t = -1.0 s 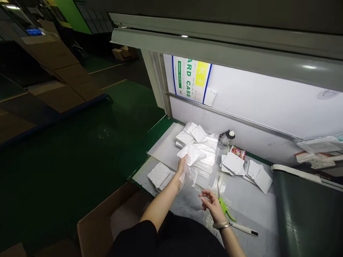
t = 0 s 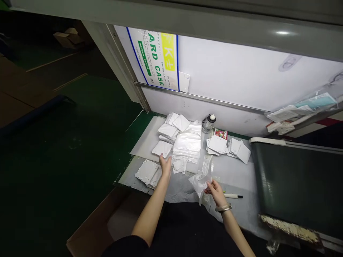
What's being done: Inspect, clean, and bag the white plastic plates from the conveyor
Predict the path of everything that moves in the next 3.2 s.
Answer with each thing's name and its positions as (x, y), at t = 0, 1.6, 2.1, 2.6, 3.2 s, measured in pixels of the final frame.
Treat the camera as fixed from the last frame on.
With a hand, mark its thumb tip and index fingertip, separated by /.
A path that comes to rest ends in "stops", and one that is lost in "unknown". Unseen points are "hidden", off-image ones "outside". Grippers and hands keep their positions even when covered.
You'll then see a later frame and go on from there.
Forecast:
green air blow gun: (214, 185) (214, 185) (213, 186) (213, 183) (218, 207)
white plastic plate: hidden (180, 169) (196, 174) (198, 174) (157, 228)
clear plastic bag: (202, 180) (216, 218) hidden hidden hidden
right hand: (207, 182)/(206, 183) (216, 220)/(216, 217) (221, 202)/(219, 198) (218, 197)/(215, 185) (221, 222)/(222, 221)

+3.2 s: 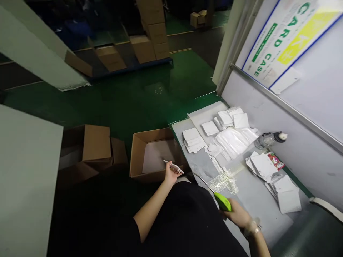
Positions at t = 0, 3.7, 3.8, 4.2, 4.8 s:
green air blow gun: (222, 202) hidden (213, 173) (221, 171) (223, 172)
white plastic plate: (174, 167) (153, 174) (163, 160) (278, 172) (325, 186)
left hand: (171, 160)/(175, 163) (161, 170)/(154, 159) (165, 158)/(163, 151) (267, 155)/(272, 152) outside

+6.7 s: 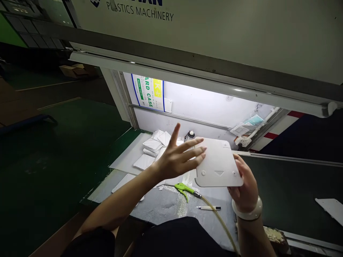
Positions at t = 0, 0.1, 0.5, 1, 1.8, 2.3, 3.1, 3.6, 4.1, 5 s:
white plastic plate: (217, 163) (210, 148) (208, 154) (210, 179) (212, 201) (193, 195) (195, 202) (206, 189) (193, 189) (191, 175)
clear plastic bag: hidden hidden hidden hidden hidden (184, 205) (182, 196) (182, 203) (172, 173) (186, 167)
left hand: (201, 158)/(202, 159) (196, 148)/(194, 153) (191, 146)/(189, 155) (202, 179)/(204, 183) (196, 186)/(192, 188) (185, 174)/(188, 185) (189, 196)/(182, 195) (177, 195)/(181, 193) (185, 188)/(188, 169) (189, 203)/(201, 185)
right hand: (238, 162)/(227, 162) (245, 161)/(227, 168) (230, 167)/(225, 174) unknown

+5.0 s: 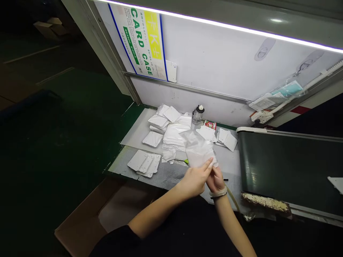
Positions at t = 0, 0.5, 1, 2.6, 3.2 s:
white plastic plate: (202, 156) (193, 169) (185, 182) (180, 172) (168, 156)
clear plastic bag: (197, 148) (198, 174) (191, 183) (180, 172) (168, 157)
left hand: (201, 184)/(214, 167) (218, 209)/(234, 198) (183, 169)/(181, 170) (177, 174)/(173, 175) (169, 154)/(167, 150)

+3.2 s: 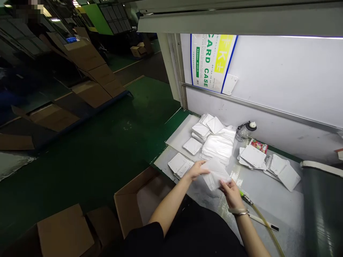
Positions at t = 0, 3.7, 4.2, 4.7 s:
green air blow gun: (241, 193) outside outside outside
white plastic plate: (215, 174) (189, 166) stops
clear plastic bag: (215, 175) (189, 166) stops
left hand: (211, 169)/(208, 162) outside outside outside
right hand: (222, 180)/(223, 177) (194, 254)/(200, 240) (200, 244)/(211, 243) (200, 255)/(210, 254)

